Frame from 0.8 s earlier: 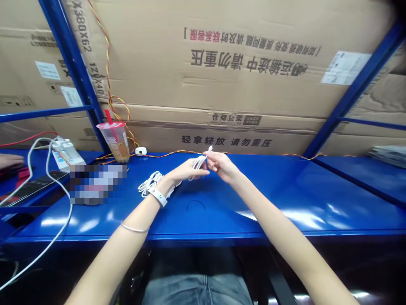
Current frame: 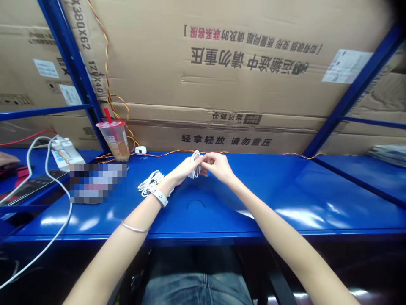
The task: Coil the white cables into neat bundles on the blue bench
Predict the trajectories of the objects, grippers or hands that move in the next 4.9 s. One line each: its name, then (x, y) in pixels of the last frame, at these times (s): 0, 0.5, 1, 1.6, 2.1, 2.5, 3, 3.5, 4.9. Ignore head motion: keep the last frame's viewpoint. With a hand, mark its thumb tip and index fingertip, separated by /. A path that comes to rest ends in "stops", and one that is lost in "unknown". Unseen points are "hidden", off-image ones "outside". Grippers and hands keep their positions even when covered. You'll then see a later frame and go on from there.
white USB cable: (196, 165) (197, 167) (201, 163) (207, 160) (183, 155) (181, 154) (190, 154) (188, 155) (194, 159)
black twist tie: (196, 201) (196, 201) (196, 201) (196, 201) (196, 201) (187, 202) (200, 161) (194, 164) (196, 162)
left hand: (207, 156)/(207, 164) (211, 166)/(206, 172) (211, 170)/(200, 174) (207, 166)/(204, 164) (187, 155)/(185, 162) (185, 153)/(184, 160) (191, 158)/(189, 165) (192, 157)/(190, 163) (198, 162)/(195, 168)
right hand: (202, 163)/(203, 164) (201, 159)/(201, 162) (203, 153)/(207, 162) (207, 151)/(210, 151) (196, 195)/(196, 190) (189, 202)/(192, 202) (202, 161)/(201, 160) (196, 164)/(196, 165) (196, 164)/(203, 160)

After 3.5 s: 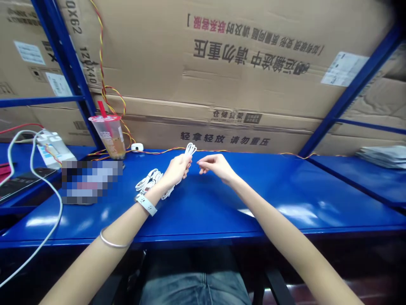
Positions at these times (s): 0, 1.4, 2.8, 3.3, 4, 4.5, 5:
white USB cable: (188, 153) (195, 158) (203, 161) (198, 154) stops
left hand: (193, 156)/(191, 162) (200, 161)/(196, 167) (204, 164)/(199, 173) (199, 156)/(195, 165) (198, 159)/(196, 160) (195, 163)/(194, 161) (201, 159)/(194, 163)
right hand: (198, 163)/(197, 164) (197, 163)/(204, 159) (204, 163)/(202, 164) (201, 160)/(200, 164) (199, 160)/(204, 169) (197, 162)/(203, 171) (200, 162)/(200, 151)

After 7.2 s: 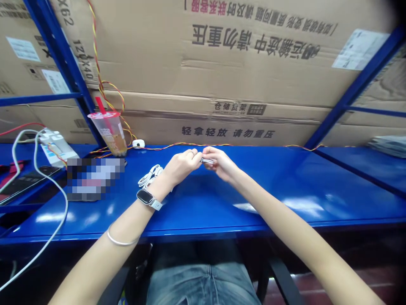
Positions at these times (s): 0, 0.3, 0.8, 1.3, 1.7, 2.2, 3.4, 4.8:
white USB cable: (205, 160) (205, 160) (204, 154) (199, 150) (201, 153) (192, 178) (174, 183) (184, 158)
black twist tie: (202, 160) hidden hidden hidden hidden (194, 173) hidden hidden
bunch of coiled white cables: (153, 177) (153, 177) (153, 177) (153, 177) (153, 177) (153, 177) (156, 182) (171, 157)
right hand: (202, 157)/(206, 155) (202, 158)/(206, 156) (205, 142)/(206, 155) (202, 148)/(199, 147) (202, 150)/(198, 150) (195, 166)/(193, 171) (166, 210)/(163, 186) (179, 166)/(181, 152)

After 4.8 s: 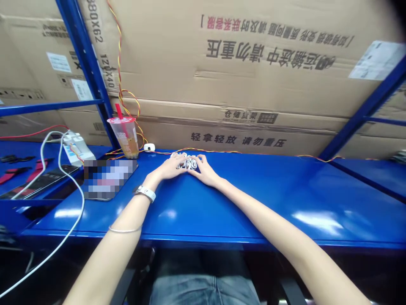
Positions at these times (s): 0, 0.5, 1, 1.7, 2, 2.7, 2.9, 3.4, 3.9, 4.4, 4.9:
white USB cable: (192, 164) (191, 163) (192, 163) (192, 163) (194, 163) (203, 157) (197, 157) (200, 161) stops
black twist tie: hidden hidden hidden hidden hidden (202, 154) (197, 153) (201, 158) (200, 158) (198, 162) (198, 162)
left hand: (187, 170)/(190, 157) (191, 175)/(190, 161) (192, 174)/(190, 162) (191, 172)/(195, 162) (192, 173)/(195, 164) (196, 158)/(199, 159) (200, 157)/(202, 156) (202, 160)/(203, 160) (205, 162)/(200, 162) (199, 165)/(200, 165) (201, 161)/(200, 166)
right hand: (188, 171)/(190, 157) (191, 176)/(193, 164) (191, 176)/(193, 164) (192, 177)/(193, 164) (194, 176)/(194, 168) (205, 159)/(208, 164) (199, 164)/(201, 167) (203, 159)/(199, 156) (202, 160)/(205, 163) (200, 164)/(201, 168) (201, 162)/(202, 166)

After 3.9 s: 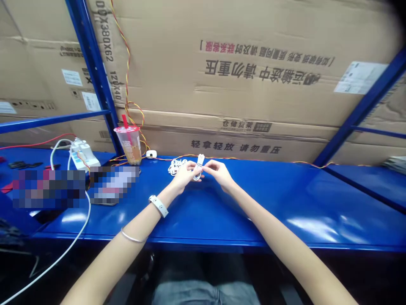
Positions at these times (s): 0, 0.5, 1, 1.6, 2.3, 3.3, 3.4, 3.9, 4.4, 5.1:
white USB cable: (199, 168) (199, 166) (197, 168) (203, 178) (204, 169) (192, 161) (191, 160) (185, 158) (181, 157) (180, 157)
black twist tie: (200, 165) (198, 169) (198, 169) (204, 169) (212, 168) (206, 175) (206, 175) (202, 176) (199, 174) (204, 175)
left hand: (204, 168)/(200, 168) (199, 172)/(200, 171) (201, 168)/(200, 172) (202, 182)/(201, 181) (208, 174)/(207, 174) (204, 169)/(201, 167) (204, 167)/(200, 167) (199, 163)/(194, 160) (194, 160)/(189, 158) (193, 158)/(189, 156)
right hand: (202, 167)/(204, 170) (200, 171)/(201, 174) (200, 169)/(201, 172) (205, 165)/(205, 169) (213, 167)/(214, 171) (211, 177)/(213, 181) (210, 178)/(212, 181) (206, 178)/(206, 181) (201, 173)/(199, 174) (205, 172)/(204, 175)

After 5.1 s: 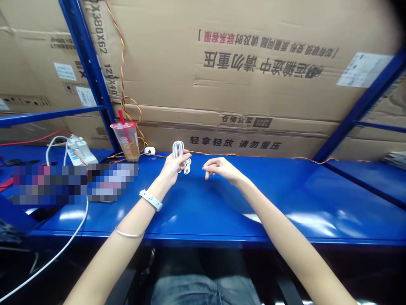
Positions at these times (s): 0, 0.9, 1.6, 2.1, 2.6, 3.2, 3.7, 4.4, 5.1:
white USB cable: (178, 153) (196, 165) (200, 168) (203, 168) (212, 169) (227, 175) (232, 173) (238, 172) (236, 171)
black twist tie: (202, 171) hidden hidden (201, 190) stops
left hand: (191, 154)/(187, 152) (189, 154)/(201, 159) (198, 161)/(203, 164) (197, 162)/(200, 161) (198, 166)/(196, 158) (196, 163)/(196, 157) (201, 165)/(200, 156) (214, 162)/(216, 157) (216, 161)/(217, 157)
right hand: (203, 168)/(202, 171) (201, 166)/(202, 168) (203, 169)/(203, 170) (216, 164)/(217, 165) (237, 172)/(235, 174) (269, 166)/(261, 166) (281, 173)/(280, 174) (276, 161)/(277, 157) (211, 183)/(209, 179)

